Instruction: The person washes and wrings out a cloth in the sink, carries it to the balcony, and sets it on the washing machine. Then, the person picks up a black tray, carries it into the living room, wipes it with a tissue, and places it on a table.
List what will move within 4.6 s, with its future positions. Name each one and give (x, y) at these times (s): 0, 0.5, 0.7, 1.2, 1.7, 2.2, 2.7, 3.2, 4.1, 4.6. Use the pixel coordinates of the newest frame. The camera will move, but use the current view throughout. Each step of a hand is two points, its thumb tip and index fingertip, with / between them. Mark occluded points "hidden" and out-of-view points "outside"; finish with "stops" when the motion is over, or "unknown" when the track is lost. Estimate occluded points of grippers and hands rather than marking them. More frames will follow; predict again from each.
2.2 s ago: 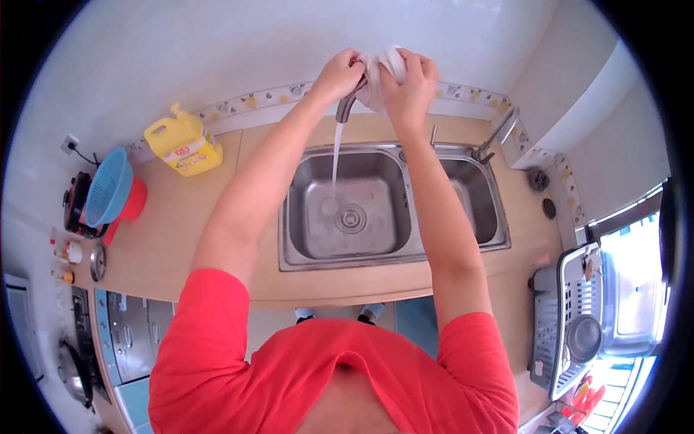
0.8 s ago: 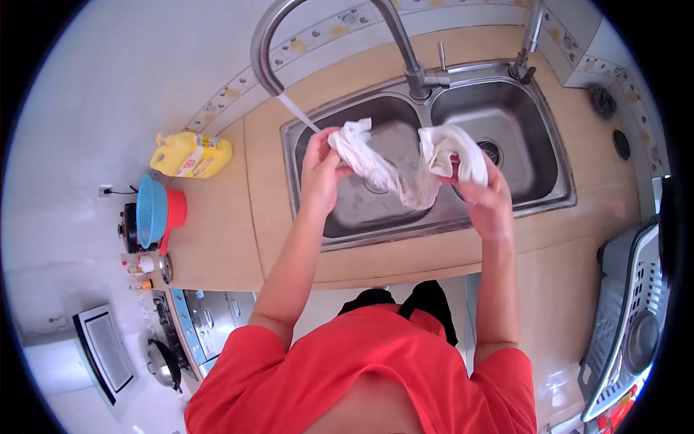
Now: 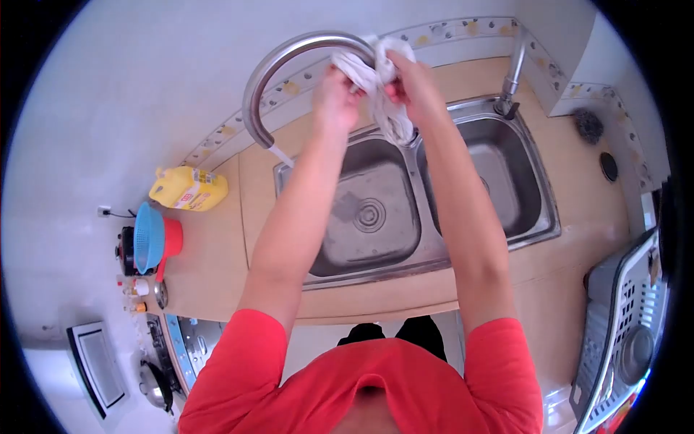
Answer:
white cloth: (382, 85) (311, 152) (338, 242) (297, 256) (281, 258) (274, 272) (254, 262) (297, 248) (279, 280) (266, 262)
large curved steel faucet spout: (309, 41) (309, 41) (309, 41) (309, 41) (309, 41) (309, 41) (309, 41) (309, 41) (274, 45) (288, 44)
left hand: (345, 64)/(350, 57) (297, 160)/(310, 140) (284, 222)/(301, 201) (289, 267)/(278, 234) (260, 255)/(263, 249) (250, 259)/(260, 248) (205, 249)/(209, 238) (255, 244)/(265, 238) (280, 293)/(279, 265) (250, 266)/(247, 236)
right hand: (388, 57)/(387, 71) (308, 161)/(317, 139) (353, 247)/(357, 225) (300, 254)/(303, 228) (326, 237)/(322, 223) (279, 267)/(282, 248) (323, 251)/(322, 245) (359, 244)/(368, 239) (235, 112)/(255, 112) (283, 271)/(284, 252)

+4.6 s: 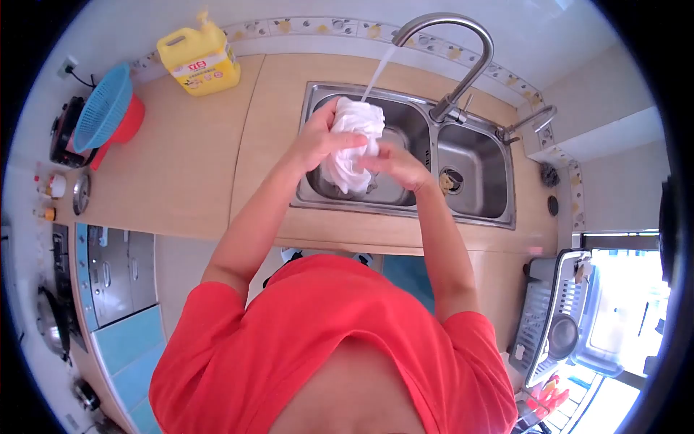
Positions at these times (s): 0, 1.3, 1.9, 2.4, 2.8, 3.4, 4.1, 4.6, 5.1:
white cloth: (354, 146) (375, 154) (394, 152) (364, 112) (357, 124) (386, 156) (379, 123) (371, 154) (367, 155)
left hand: (362, 139)/(360, 112) (291, 136)/(302, 127) (351, 99)/(347, 97) (366, 43)/(386, 62) (325, 35)/(341, 36) (290, 115)/(287, 106) (298, 109)/(301, 100) (304, 134)/(314, 127) (320, 155)/(319, 150)
right hand: (363, 163)/(355, 149) (476, 131)/(465, 133) (459, 156)/(459, 149) (372, 161)/(373, 145) (391, 158)/(388, 158) (497, 151)/(495, 144) (485, 131)/(481, 123) (460, 153)/(453, 143) (428, 166)/(422, 164)

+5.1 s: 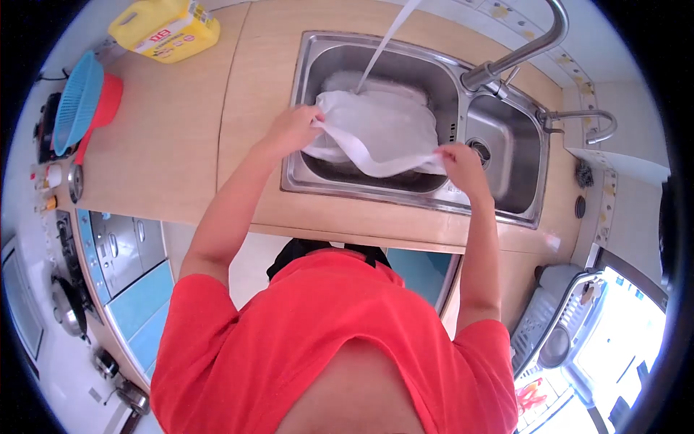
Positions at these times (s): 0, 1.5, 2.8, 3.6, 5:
left hand: (317, 131)/(316, 123) (357, 147)/(363, 118) (375, 96)/(365, 96) (393, 97)/(385, 98) (375, 106)/(367, 85)
right hand: (453, 154)/(447, 150) (410, 151)/(408, 137) (396, 109)/(389, 112) (401, 105)/(393, 110) (385, 104)/(397, 95)

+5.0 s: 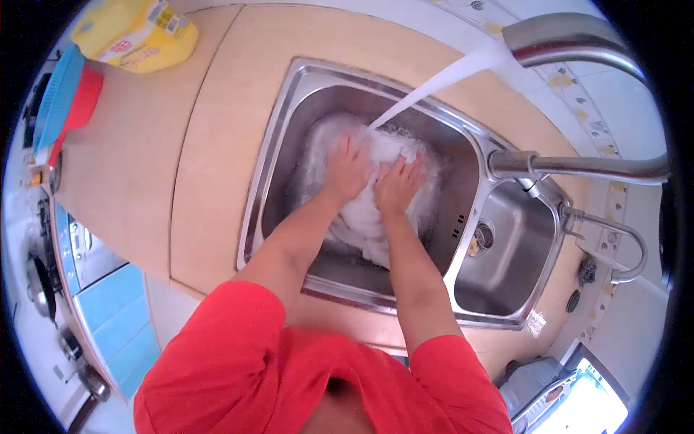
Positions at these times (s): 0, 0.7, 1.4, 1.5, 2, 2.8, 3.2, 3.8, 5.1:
white cloth: (369, 190) (374, 212) (380, 193) (378, 193) (387, 200) (364, 202) (370, 193) (384, 208) (439, 182)
left hand: (373, 167)/(369, 139) (408, 189)/(405, 186) (382, 161)/(366, 137) (383, 166)/(369, 136) (424, 253)/(426, 228) (358, 148)/(342, 144) (371, 161)/(358, 139) (420, 243)/(409, 234) (319, 135)/(289, 64)
right hand: (385, 165)/(404, 156) (395, 168)/(379, 171) (410, 173)/(425, 174) (396, 172)/(412, 169) (435, 174)/(412, 169) (410, 187)/(398, 187) (393, 168)/(414, 164) (418, 181)/(392, 174) (652, 231)/(632, 204)

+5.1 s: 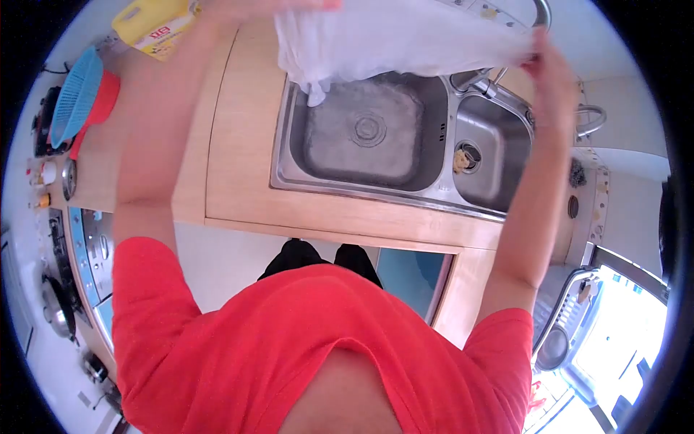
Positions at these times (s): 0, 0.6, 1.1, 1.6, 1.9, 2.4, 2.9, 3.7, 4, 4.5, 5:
white cloth: (390, 39) (360, 122) (387, 64) (373, 109) (370, 119) (361, 131) (389, 88) (370, 119) (369, 117) (383, 111) (361, 123)
left hand: (338, 19)/(320, 6) (330, 174)/(326, 169) outside unknown
right hand: (539, 36)/(524, 36) (383, 176)/(384, 175) (586, 74)/(569, 71) unknown

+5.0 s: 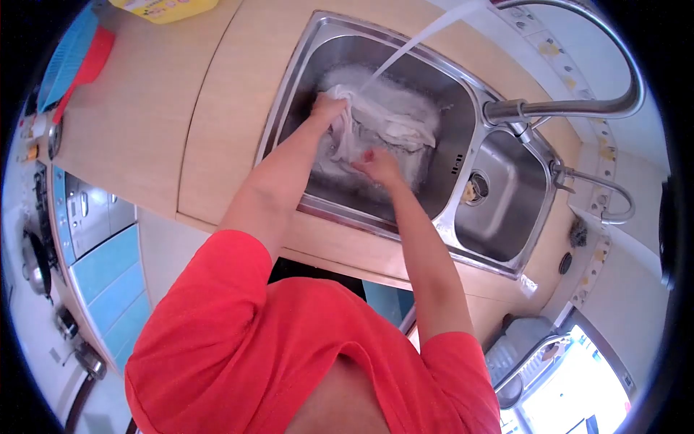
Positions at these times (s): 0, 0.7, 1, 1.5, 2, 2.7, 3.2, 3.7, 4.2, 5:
white cloth: (369, 125) (361, 131) (380, 126) (383, 130) (409, 153) (386, 135) (369, 137) (370, 105) (366, 133) (392, 124)
left hand: (345, 102)/(332, 100) (345, 97)/(341, 101) (364, 93)/(360, 92) (355, 128)/(348, 112) (426, 154)/(417, 142) (350, 138)/(348, 120) (364, 117)/(369, 98) (321, 109)/(354, 70) (361, 65)/(393, 78) (419, 83)/(415, 83)
right hand: (358, 161)/(368, 159) (380, 142)/(383, 135) (421, 166)/(421, 163) (399, 158)/(408, 150) (414, 127)/(396, 122) (556, 136)/(548, 134) (448, 166)/(432, 160) (417, 121)/(396, 102) (428, 123)/(389, 97) (377, 144)/(400, 118)

